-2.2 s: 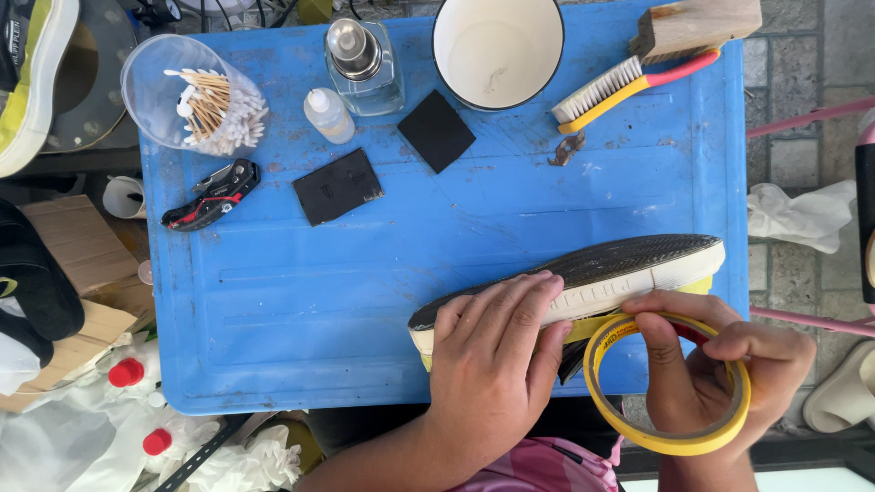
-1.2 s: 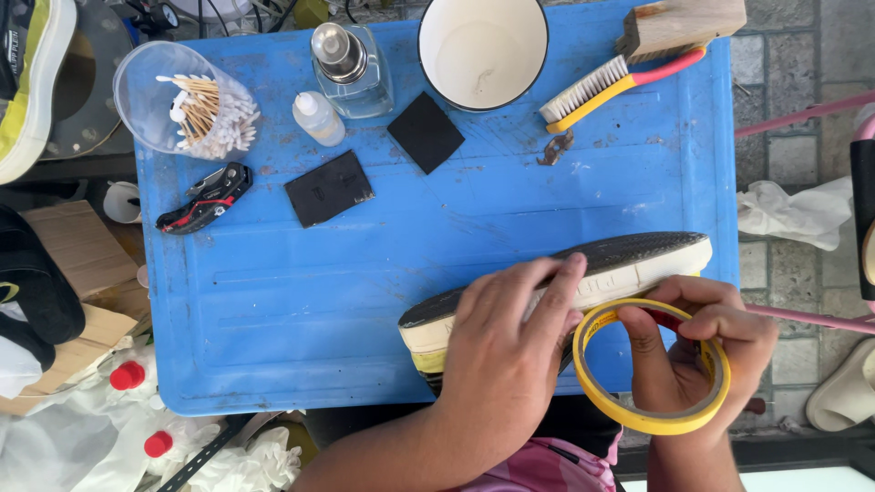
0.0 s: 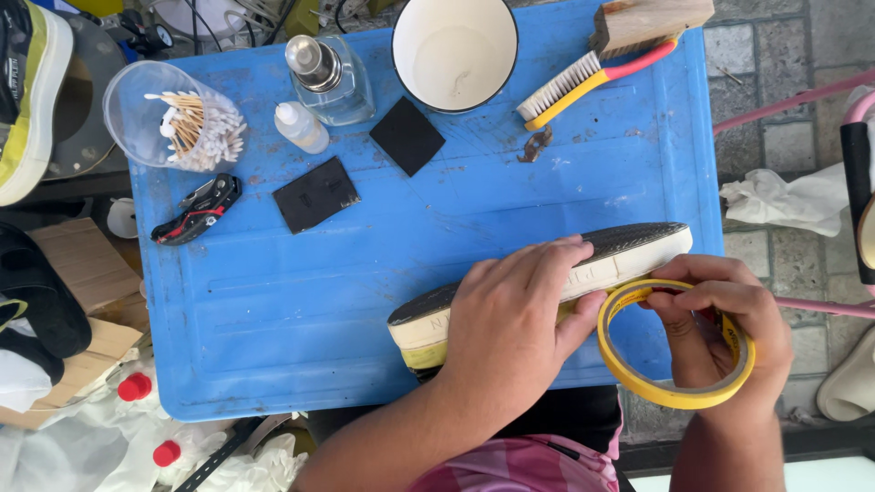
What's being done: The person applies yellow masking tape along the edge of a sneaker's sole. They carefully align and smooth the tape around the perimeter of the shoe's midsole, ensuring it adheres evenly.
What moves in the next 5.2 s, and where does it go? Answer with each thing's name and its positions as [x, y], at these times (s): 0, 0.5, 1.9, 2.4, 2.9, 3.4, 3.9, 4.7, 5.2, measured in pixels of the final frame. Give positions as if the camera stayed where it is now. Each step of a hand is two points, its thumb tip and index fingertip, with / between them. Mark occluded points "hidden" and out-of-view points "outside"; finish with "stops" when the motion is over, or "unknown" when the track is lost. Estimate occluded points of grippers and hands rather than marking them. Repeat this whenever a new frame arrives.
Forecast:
black sneaker with white sole: [563, 287] [550, 290] [556, 287] [542, 305] [534, 316] [535, 317] [541, 310] [541, 300] [542, 302]
yellow masking tape roll: [675, 343] [661, 343] [657, 163] stops
small razor blade piece: hidden hidden [662, 280] [702, 330] hidden hidden hidden hidden hidden
left hand: [600, 298]/[582, 251] [599, 288]/[571, 268] [588, 291]/[560, 245] [517, 303]/[522, 257] [569, 277]/[597, 238] [578, 283]/[613, 256] [544, 303]/[584, 288] [546, 316]/[585, 283] [547, 315]/[584, 285]
right hand: [655, 294]/[692, 291] [650, 284]/[646, 295] [670, 298]/[679, 270] [710, 311]/[725, 313] [671, 326]/[649, 307] [610, 303]/[626, 298] [608, 301]/[635, 300] [612, 286]/[633, 296] [611, 284]/[632, 295]

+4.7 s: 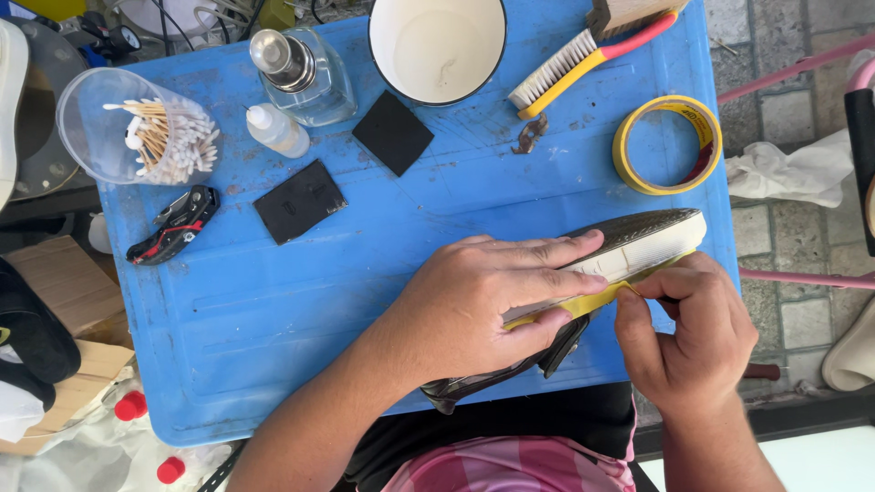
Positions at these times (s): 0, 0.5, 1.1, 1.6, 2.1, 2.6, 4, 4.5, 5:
black sneaker with white sole: [554, 303] [555, 305] [554, 306] [557, 305] [556, 304] [554, 303] [543, 316] [544, 304] [484, 314]
left hand: [559, 320]/[602, 283] [561, 319]/[601, 285] [561, 318]/[598, 287] [565, 317]/[604, 284] [562, 315]/[598, 283] [560, 314]/[596, 282] [460, 319]/[482, 264] [567, 375]/[554, 258] [470, 371]/[495, 247]
right hand: [627, 282]/[652, 292] [626, 280]/[650, 292] [633, 292]/[645, 298] [640, 278]/[656, 288] [626, 276]/[650, 287] [626, 284]/[651, 294] [669, 286]/[748, 294] [733, 290]/[742, 281] [643, 296]/[651, 282]

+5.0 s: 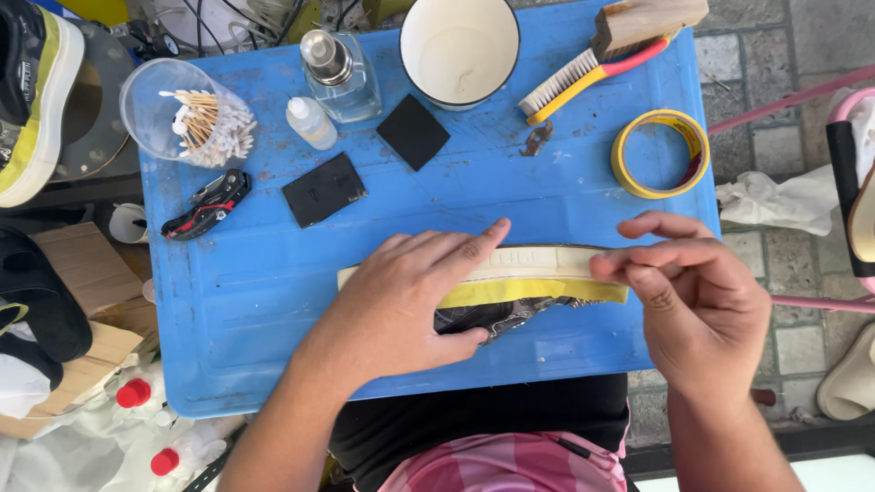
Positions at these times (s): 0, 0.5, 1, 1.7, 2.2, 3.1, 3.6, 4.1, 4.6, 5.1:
black sneaker with white sole: [495, 284] [478, 281] [469, 280] [470, 276] [472, 274] [476, 278] [474, 277] [476, 281] stops
small razor blade piece: hidden hidden [522, 280] [521, 267] [525, 268] [525, 273] [516, 271] [515, 275] [540, 281] [531, 277]
left hand: [480, 340]/[508, 222] [488, 325]/[487, 257] [482, 323]/[479, 248] [484, 320]/[483, 242] [484, 318]/[483, 238] [487, 321]/[489, 241] [486, 322]/[488, 243] [486, 325]/[491, 245] stops
right hand: [637, 274]/[644, 260] [622, 222]/[628, 218] [541, 279]/[547, 275] [535, 273]/[537, 264] [541, 274]/[541, 263] [538, 273]/[542, 267] [534, 284]/[532, 265] [528, 280]/[529, 267] [554, 285]/[557, 279] [547, 286]/[547, 273]

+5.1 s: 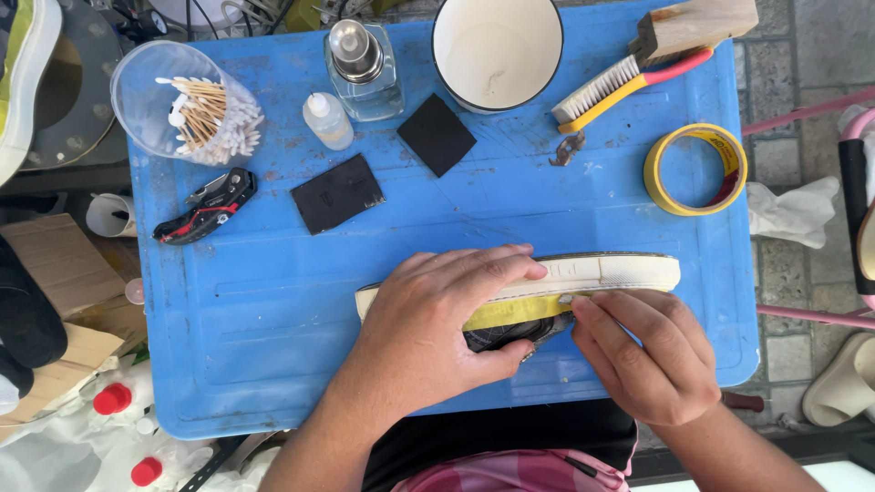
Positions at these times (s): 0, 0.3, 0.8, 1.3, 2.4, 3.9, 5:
small razor blade piece: [566, 299] [578, 297] [573, 301] [571, 297] [589, 303] [595, 301] [596, 301]
right hand: [580, 307]/[587, 298] [596, 297]/[597, 290] [583, 304]/[591, 301] [583, 308]/[585, 297] [597, 303]/[608, 300] [610, 306]/[618, 301] [602, 299]/[619, 299]

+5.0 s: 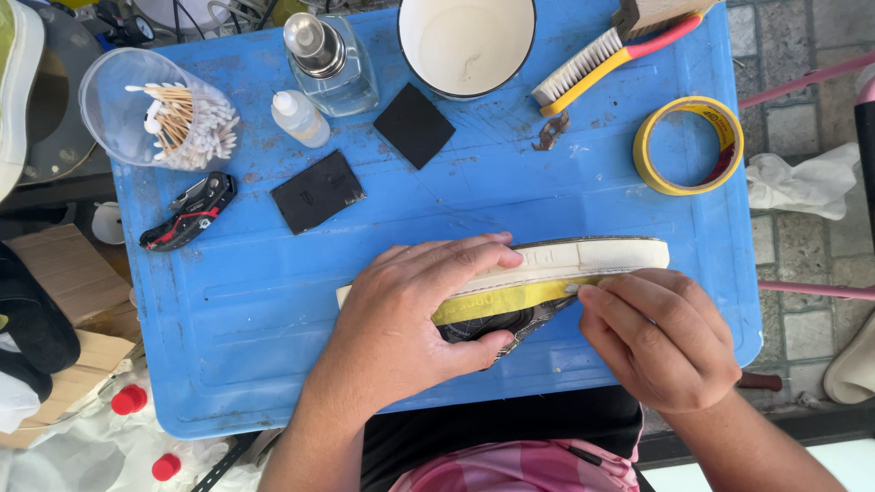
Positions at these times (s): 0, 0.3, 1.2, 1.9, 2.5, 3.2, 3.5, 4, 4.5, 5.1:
small razor blade piece: [573, 288] [564, 286] [584, 283] [577, 280] [580, 281] [581, 276] [586, 275] [619, 282] [601, 278] [613, 275]
left hand: [507, 342]/[513, 258] [507, 343]/[513, 256] [504, 332]/[516, 251] [504, 334]/[518, 250] [506, 331]/[518, 247] stops
right hand: [581, 286]/[595, 286] [577, 292]/[586, 285] [597, 281]/[609, 281] [591, 282]/[596, 277] [590, 281]/[599, 276] [594, 279]/[601, 271] [596, 282]/[607, 274] [645, 284]/[643, 277] [620, 288]/[621, 282] [623, 289]/[632, 281]

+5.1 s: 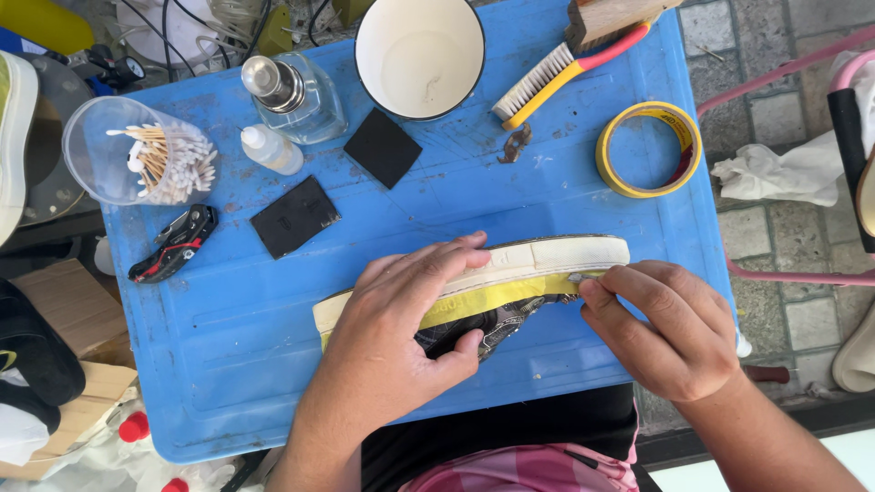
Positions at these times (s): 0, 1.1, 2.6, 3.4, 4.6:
black sneaker with white sole: [473, 297] [488, 292] [571, 459] [560, 442] [565, 442]
small razor blade piece: [576, 277] [616, 271] [614, 350] [593, 377] [600, 370]
left hand: [475, 336]/[479, 253] [474, 338]/[478, 248] [580, 428]/[569, 325] [580, 425]/[587, 329] [579, 430]/[594, 336]
right hand: [589, 290]/[592, 282] [621, 276]/[636, 277] [627, 351]/[635, 342] [627, 397]/[623, 379] [623, 400]/[630, 373]

